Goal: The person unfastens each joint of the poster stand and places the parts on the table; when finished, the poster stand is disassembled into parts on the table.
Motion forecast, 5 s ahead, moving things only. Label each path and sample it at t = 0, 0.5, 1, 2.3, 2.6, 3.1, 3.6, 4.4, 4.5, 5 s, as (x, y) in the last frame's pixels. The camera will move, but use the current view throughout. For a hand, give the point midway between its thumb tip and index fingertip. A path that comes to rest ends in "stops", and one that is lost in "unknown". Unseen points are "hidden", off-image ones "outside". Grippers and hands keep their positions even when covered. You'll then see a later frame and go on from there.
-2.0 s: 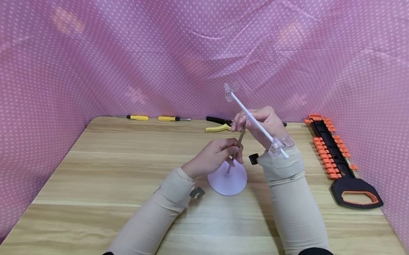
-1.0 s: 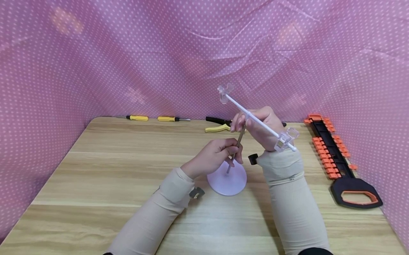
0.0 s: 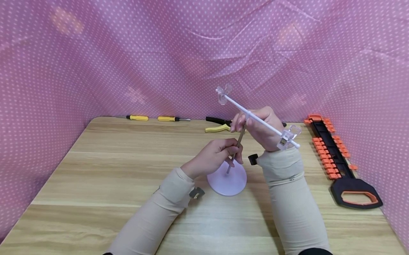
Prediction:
white crossbar with clear clips: (251, 114) (250, 113) (251, 114) (257, 109) (265, 110) (269, 114) (268, 114) (257, 126) (257, 126) (257, 130)
right hand: (240, 124) (240, 124) (240, 123) (246, 119) (253, 119) (258, 121) (257, 121) (252, 130) stops

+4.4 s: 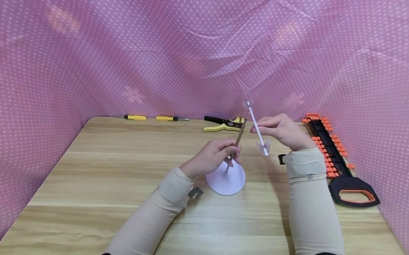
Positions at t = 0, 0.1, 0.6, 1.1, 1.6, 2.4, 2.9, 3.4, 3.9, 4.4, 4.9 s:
white crossbar with clear clips: (256, 125) (255, 126) (255, 130) (252, 137) (252, 141) (252, 145) stops
right hand: (250, 130) (249, 130) (251, 132) (249, 140) (249, 147) (249, 148) (250, 148) (249, 147) (250, 148) (251, 147) (241, 121)

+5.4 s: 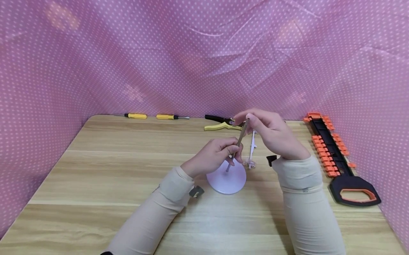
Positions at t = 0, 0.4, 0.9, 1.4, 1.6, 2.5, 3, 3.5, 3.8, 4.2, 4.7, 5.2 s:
left hand: (237, 151) (237, 152) (238, 152) (238, 152) (238, 152) (228, 170) (224, 174) stops
right hand: (238, 119) (240, 123) (238, 131) (237, 135) (237, 134) (237, 136) (238, 135) (234, 137) (234, 136) (234, 138) stops

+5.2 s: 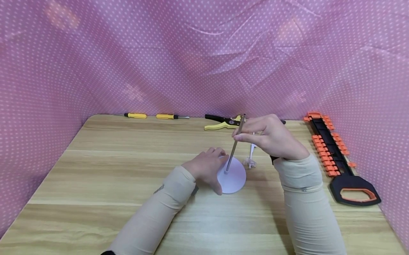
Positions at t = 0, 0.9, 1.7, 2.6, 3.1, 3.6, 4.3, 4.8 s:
metal stand pole: (235, 143) (240, 136) (244, 133) (248, 130) (248, 130) (248, 130) (248, 132) (248, 134)
right hand: (232, 138) (237, 127) (244, 111) (245, 108) (245, 108) (245, 109) stops

